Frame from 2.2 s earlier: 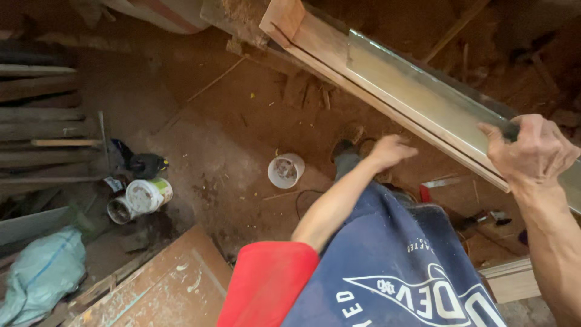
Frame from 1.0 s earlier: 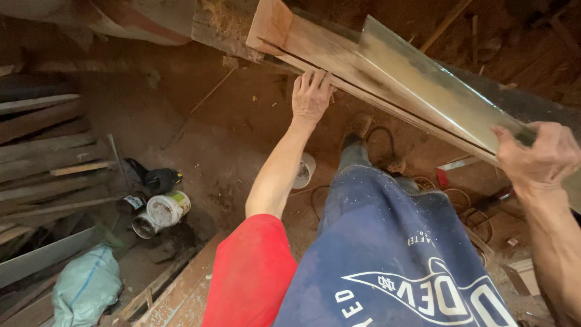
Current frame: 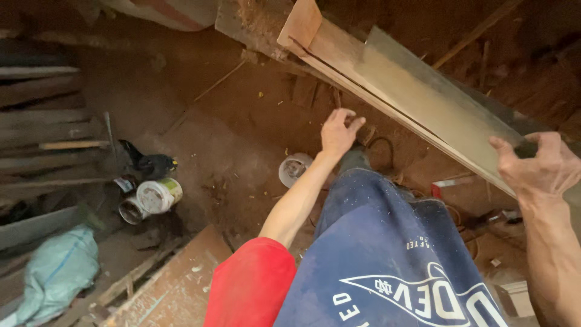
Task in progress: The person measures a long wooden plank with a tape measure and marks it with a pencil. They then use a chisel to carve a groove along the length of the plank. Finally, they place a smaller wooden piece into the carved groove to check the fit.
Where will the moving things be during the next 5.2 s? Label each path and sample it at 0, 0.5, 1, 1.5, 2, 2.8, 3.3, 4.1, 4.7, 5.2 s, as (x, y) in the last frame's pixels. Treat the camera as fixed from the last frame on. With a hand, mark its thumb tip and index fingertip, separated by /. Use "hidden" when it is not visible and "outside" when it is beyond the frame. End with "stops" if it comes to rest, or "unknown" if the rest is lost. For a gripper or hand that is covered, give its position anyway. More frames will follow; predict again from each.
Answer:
long glass pane: (454, 114) (373, 162) (288, 120) (244, 126) (251, 91) (260, 88) (275, 80) stops
small thin metal chisel: hidden hidden hidden hidden hidden hidden hidden hidden (282, 145) (347, 118)
left hand: (363, 120)/(353, 115) (334, 167)/(352, 157) (276, 150)/(284, 150) (245, 132)/(237, 129) (260, 185)/(257, 185) (287, 170)/(289, 170) (285, 173)/(288, 174) (266, 164)/(267, 164) (262, 157)/(261, 156) (308, 111)/(305, 105)
right hand: (504, 149)/(529, 148) (420, 179)/(442, 179) (297, 184)/(283, 177) (241, 118)/(244, 115) (261, 84)/(269, 80) (268, 76)/(275, 68) (270, 84)/(274, 72) (250, 124)/(252, 121) (274, 142)/(276, 139) (348, 114)/(347, 113)

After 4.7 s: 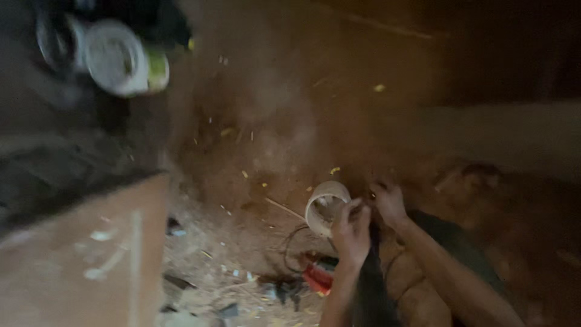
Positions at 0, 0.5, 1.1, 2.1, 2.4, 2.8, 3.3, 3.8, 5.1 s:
small thin metal chisel: (373, 193) outside outside outside outside outside outside outside outside
left hand: (364, 210)/(357, 201) outside outside outside outside outside outside outside outside
right hand: (369, 182)/(370, 175) outside outside outside outside outside outside outside outside

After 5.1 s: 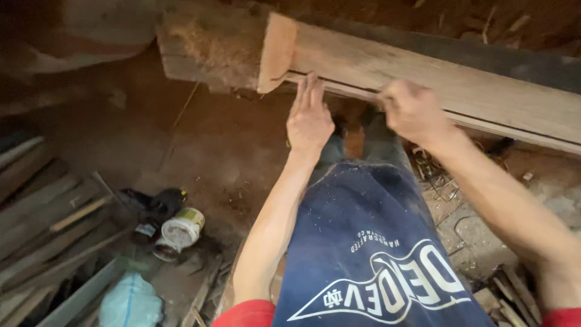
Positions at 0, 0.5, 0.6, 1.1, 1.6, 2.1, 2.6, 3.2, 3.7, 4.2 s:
pale grooved plank with end piece: (436, 86) (441, 88) (438, 89) (456, 89) (460, 88) (458, 89) (456, 86) (456, 90) (459, 88) (463, 89)
small thin metal chisel: (379, 93) (558, 144) (557, 148) outside (574, 154) (578, 152) (555, 145) (545, 147) (546, 143) (530, 142)
left hand: (322, 104)/(319, 81) (331, 105)/(323, 80) (340, 106)/(331, 82) (510, 100)/(509, 71) (510, 98)/(510, 72) (520, 97)/(521, 75) (522, 96)/(523, 74) stops
right hand: (390, 100)/(392, 99) (545, 144)/(545, 145) (554, 147)/(555, 148) outside (580, 159)/outside (579, 152)/outside (560, 148)/(561, 148) (546, 150)/(546, 154) (545, 144)/(551, 148) (536, 144)/(540, 152)

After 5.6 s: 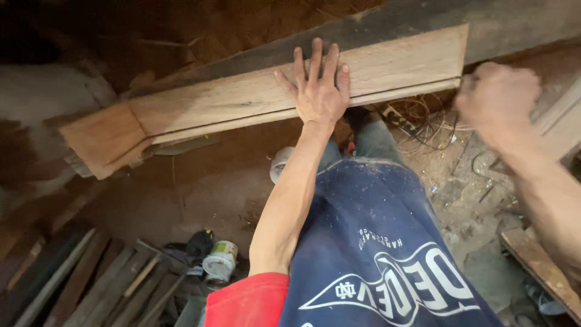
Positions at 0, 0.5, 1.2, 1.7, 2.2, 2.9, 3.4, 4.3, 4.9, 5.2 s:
pale grooved plank with end piece: (272, 94) (278, 97) (285, 92) stops
pinkish grooved plank with end piece: (563, 123) (563, 123) outside outside outside outside outside outside outside outside
left hand: (344, 68)/(334, 48) (340, 66)/(332, 45) (551, 134)/(525, 97) (533, 119)/(520, 92) (537, 122)/(523, 88) (526, 125)/(515, 82) (530, 126)/(519, 84) (545, 120)/(531, 79) (554, 113)/(542, 72) (551, 114)/(540, 73)
right hand: (461, 87)/(469, 100) (490, 86)/(490, 94) outside (567, 64)/outside outside outside outside outside outside outside

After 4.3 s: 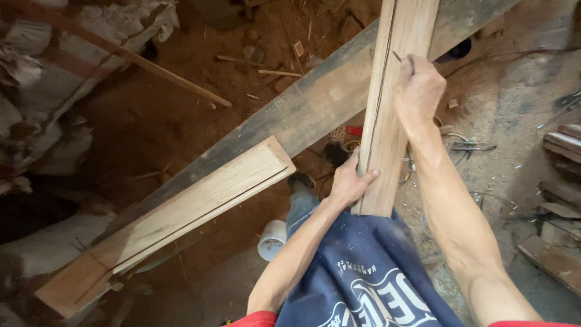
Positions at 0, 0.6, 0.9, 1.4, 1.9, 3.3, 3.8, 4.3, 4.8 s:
pinkish grooved plank with end piece: (395, 73) (405, 57) (409, 47) (406, 47) (392, 46) (432, 44) (409, 42) (396, 41) (406, 38)
small thin metal chisel: (403, 62) (379, 77) (383, 66) (390, 65) (378, 67) (394, 77) (397, 76) (387, 78) (387, 74)
left hand: (377, 173)/(358, 144) (378, 167)/(360, 139) (376, 168)/(360, 139) (378, 168)/(359, 142) (375, 167)/(356, 139) (360, 90)/(379, 26) (336, 83)/(329, 47) (330, 82)/(331, 60) (329, 82)/(331, 60)
right hand: (407, 65)/(405, 63) (378, 77)/(385, 74) (378, 74)/(385, 70) (392, 65)/(390, 65) (378, 70)/(377, 72) (394, 79)/(392, 77) (392, 76)/(397, 77) (386, 75)/(391, 76) (382, 73)/(386, 74)

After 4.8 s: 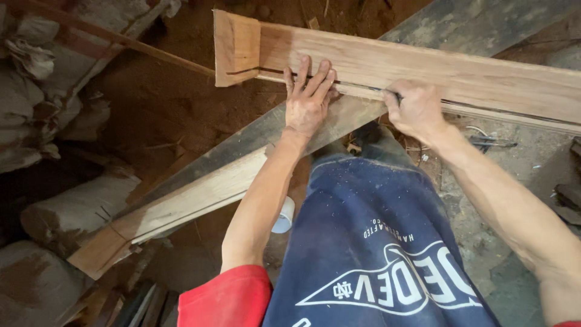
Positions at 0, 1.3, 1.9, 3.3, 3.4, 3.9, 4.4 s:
pinkish grooved plank with end piece: (409, 71) (402, 74) (403, 70) (410, 78) (401, 76) (398, 72) (423, 75)
small thin metal chisel: (390, 94) (404, 92) hidden (425, 82) (404, 99) (446, 86) (453, 106)
left hand: (331, 94)/(333, 74) (356, 99)/(361, 90) (357, 98)/(362, 89) (309, 76)/(282, 59) (326, 88)/(296, 69) (370, 104)/(353, 81) (415, 109)/(424, 94)
right hand: (386, 92)/(390, 94) (395, 94)/(404, 94) (404, 89)/(412, 87) (431, 86)/(427, 91) (405, 96)/(404, 96) (437, 91)/(442, 90) (456, 110)/(458, 109)

